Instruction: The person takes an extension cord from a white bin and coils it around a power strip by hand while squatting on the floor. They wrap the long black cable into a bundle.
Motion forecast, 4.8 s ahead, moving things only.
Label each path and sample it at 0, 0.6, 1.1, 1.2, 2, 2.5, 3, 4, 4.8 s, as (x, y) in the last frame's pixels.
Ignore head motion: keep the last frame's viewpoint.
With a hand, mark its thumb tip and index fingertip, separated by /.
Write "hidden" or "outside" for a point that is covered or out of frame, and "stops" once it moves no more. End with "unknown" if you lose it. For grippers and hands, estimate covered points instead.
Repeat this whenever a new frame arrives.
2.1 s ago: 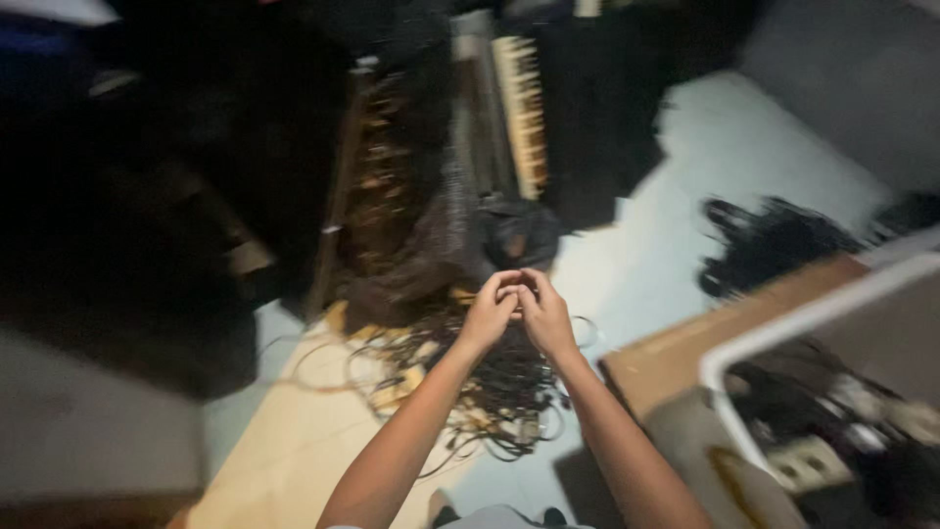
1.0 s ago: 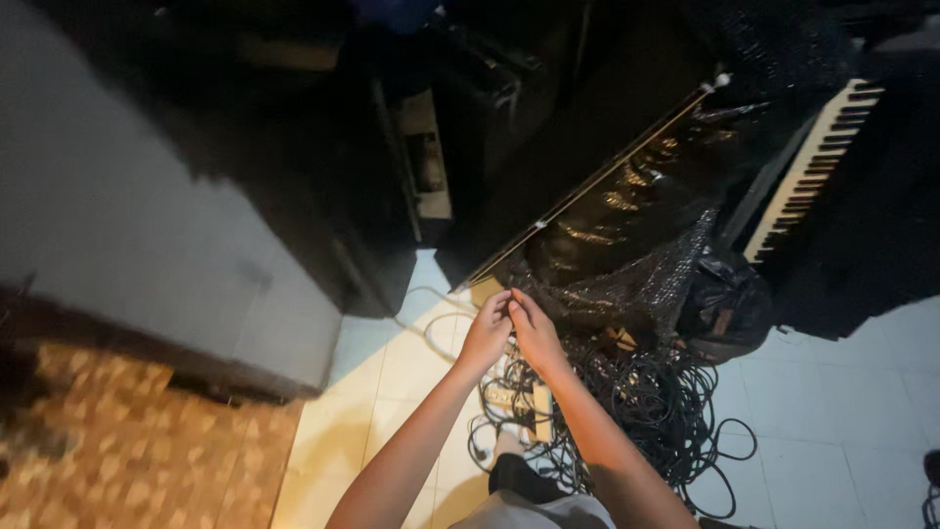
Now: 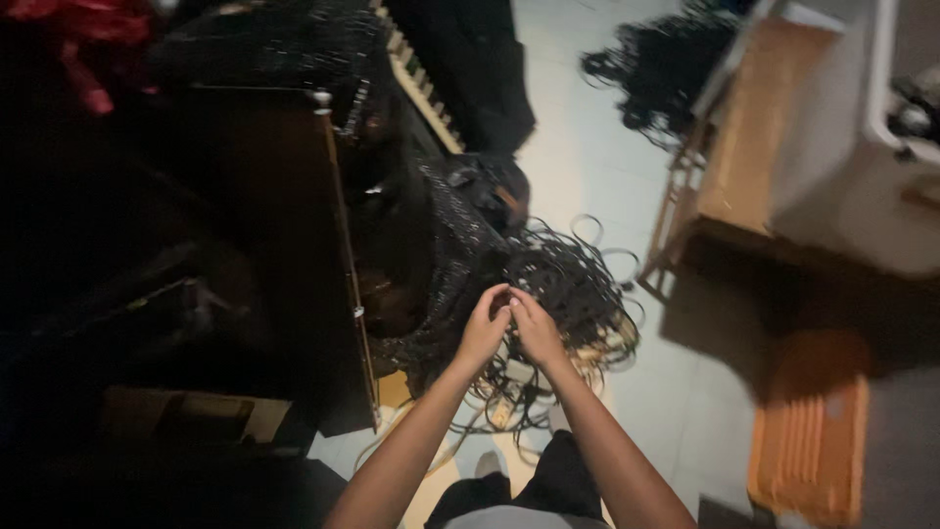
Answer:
white power strip with long black cord: (519, 373) (519, 373) (519, 373) (519, 373) (507, 387) (514, 385) (508, 380) (514, 378) (733, 516)
left hand: (515, 298)/(514, 276) (542, 350)/(544, 330) (527, 375)/(525, 356) (524, 375)/(521, 355) (516, 385)/(512, 353) (525, 389)/(520, 370) (507, 370)/(504, 350) (522, 344)/(529, 319) (606, 360)/(612, 349)
right hand: (512, 296)/(508, 285) (561, 347)/(560, 335) (542, 366)/(543, 355) (535, 365)/(538, 353) (516, 385)/(520, 362) (528, 391)/(538, 363) (535, 384)/(546, 362) (554, 356)/(565, 331) (656, 374)/(665, 326)

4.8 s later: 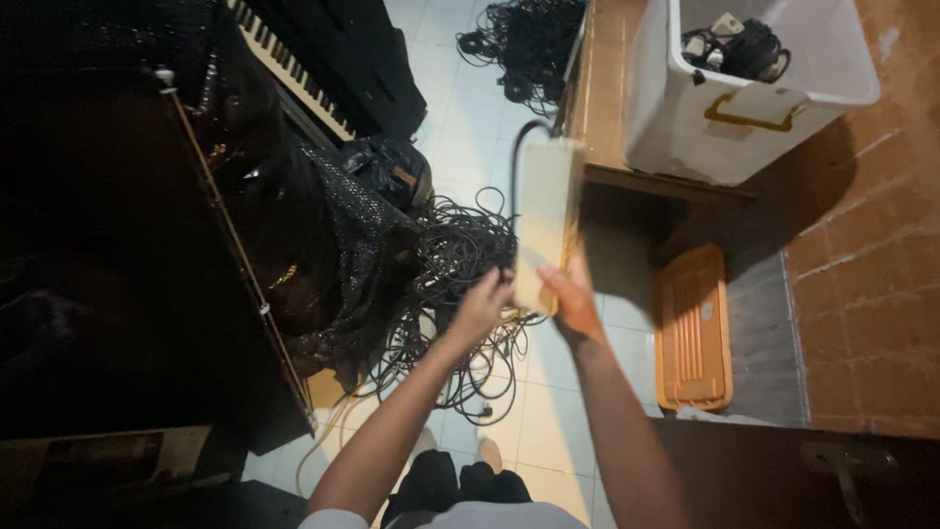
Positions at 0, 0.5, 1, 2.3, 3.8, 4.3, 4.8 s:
white power strip with long black cord: (546, 223) (530, 230) (475, 309) (508, 283) (498, 303) (542, 217) (510, 244)
left hand: (510, 285)/(516, 276) (468, 324)/(513, 307) (471, 282)/(487, 274) (503, 241)/(506, 239) (485, 242)/(485, 224) (494, 270)/(490, 261) (482, 260)/(492, 256)
right hand: (546, 272)/(549, 234) (533, 279)/(540, 233) (497, 315)/(491, 295) (539, 296)/(516, 264) (525, 332)/(509, 287) (541, 247)/(564, 213) (505, 283)/(523, 246)

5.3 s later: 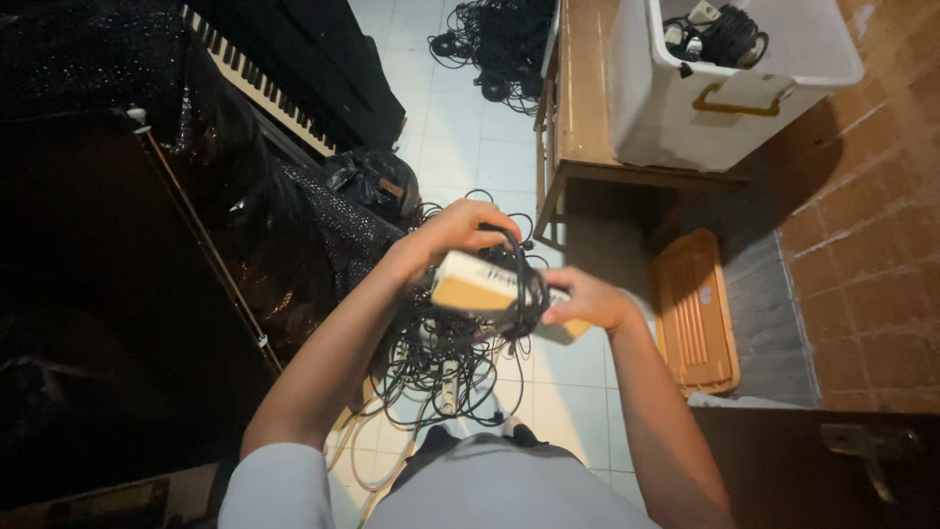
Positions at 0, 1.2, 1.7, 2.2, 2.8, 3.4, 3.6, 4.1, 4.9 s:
white power strip with long black cord: (510, 295) (508, 274) (547, 205) (555, 188) (517, 280) (573, 190) (575, 178) (524, 228) (527, 267)
left hand: (510, 247)/(518, 239) (499, 244)/(523, 222) (509, 262)/(513, 258) (478, 253)/(473, 245) (510, 235)/(524, 226) (513, 271)/(506, 259) (495, 288)/(490, 278) (496, 252)/(507, 248) (515, 251)/(509, 257)
right hand: (542, 323)/(520, 291) (550, 301)/(527, 267) (563, 242)/(558, 217) (559, 237)/(580, 206) (552, 303)/(538, 268) (601, 238)/(592, 211) (581, 221)/(589, 206) (540, 269)/(546, 236) (584, 294)/(557, 255)

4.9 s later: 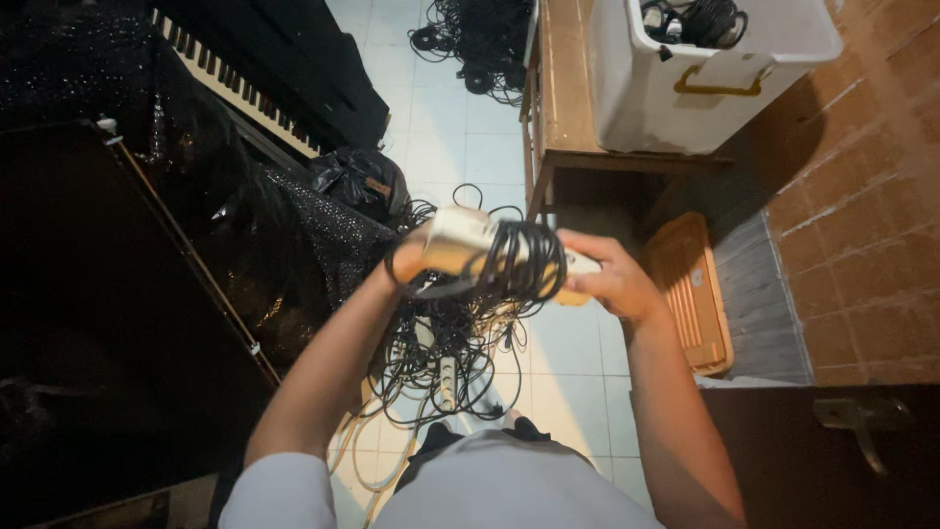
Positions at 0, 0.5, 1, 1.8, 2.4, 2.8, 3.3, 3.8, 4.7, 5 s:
white power strip with long black cord: (514, 259) (547, 189) (534, 233) (518, 251) (517, 162) (550, 179) (520, 339) (517, 281) (538, 216) (506, 309)
left hand: (502, 244)/(497, 250) (469, 302)/(466, 292) (477, 227)/(481, 212) (493, 253)/(498, 248) (480, 269)/(478, 265) (451, 268)/(446, 246) (439, 245)/(468, 226) (477, 277)/(488, 245) (493, 210)/(484, 203) (499, 224)/(494, 207)
right hand: (572, 284)/(543, 245) (559, 230)/(578, 204) (552, 260)/(560, 227) (569, 267)/(541, 240) (542, 226)/(552, 196) (551, 222)/(572, 186) (551, 322)/(531, 310) (569, 269)/(537, 266) (556, 243)/(569, 213) (550, 308)/(533, 279)

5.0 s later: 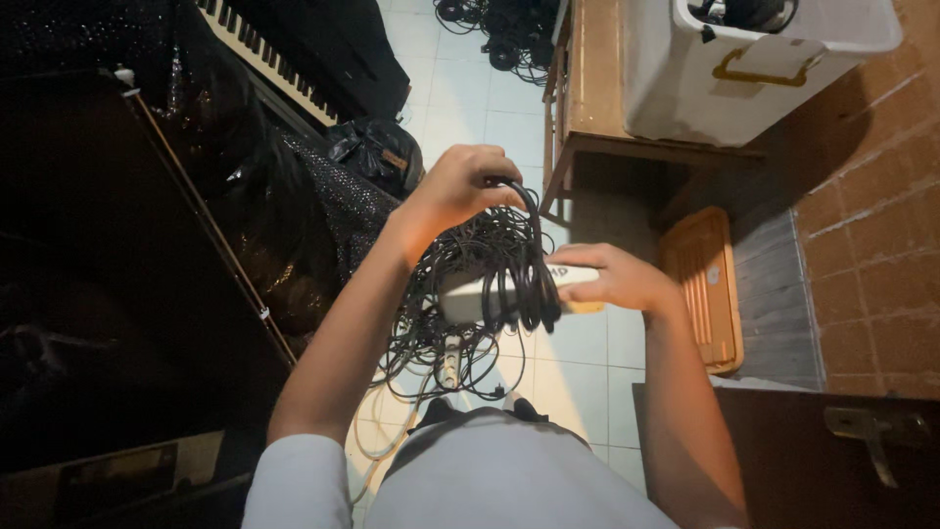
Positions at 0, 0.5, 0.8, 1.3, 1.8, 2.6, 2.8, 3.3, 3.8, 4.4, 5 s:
white power strip with long black cord: (521, 292) (577, 200) (602, 167) (564, 269) (582, 215) (601, 212) (554, 266) (543, 274) (598, 179) (563, 235) (542, 263)
left hand: (522, 204)/(518, 185) (499, 222)/(498, 229) (505, 245)/(499, 247) (525, 242)/(533, 223) (513, 219)/(509, 224) (516, 254)/(499, 246) (527, 241)/(516, 222) (498, 213)/(500, 214) (504, 251)/(498, 263) (517, 267)/(512, 248) (510, 231)/(509, 225)
right hand: (567, 295)/(551, 264) (632, 228)/(606, 208) (627, 195)/(634, 179) (611, 271)/(599, 251) (647, 223)/(614, 222) (615, 226)/(633, 210) (587, 270)/(588, 255) (602, 269)/(569, 258) (655, 210)/(621, 202) (583, 248)/(591, 237) (608, 265)/(574, 253)

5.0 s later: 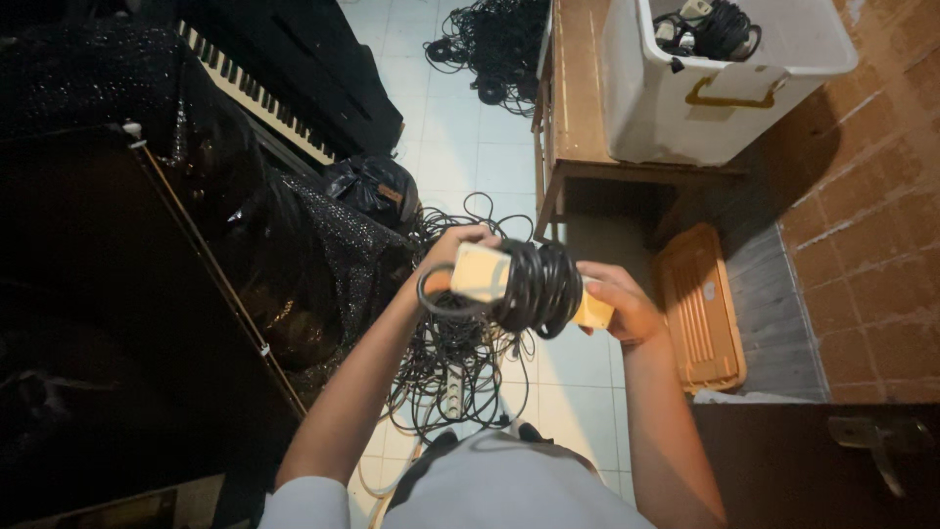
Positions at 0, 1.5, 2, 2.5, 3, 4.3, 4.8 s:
white power strip with long black cord: (532, 288) (534, 340) (576, 222) (544, 244) (520, 327) (565, 219) (534, 278)
left hand: (500, 258)/(499, 253) (506, 294)/(490, 289) (495, 290)/(495, 303) (504, 293)/(517, 284) (540, 294)/(530, 285) (488, 303)/(484, 297) (521, 267)/(512, 244)
right hand: (595, 287)/(563, 277) (577, 317)/(551, 318) (630, 244)/(601, 239) (562, 265)/(569, 248) (561, 327)/(539, 308) (568, 254)/(594, 232) (551, 301)/(551, 269)

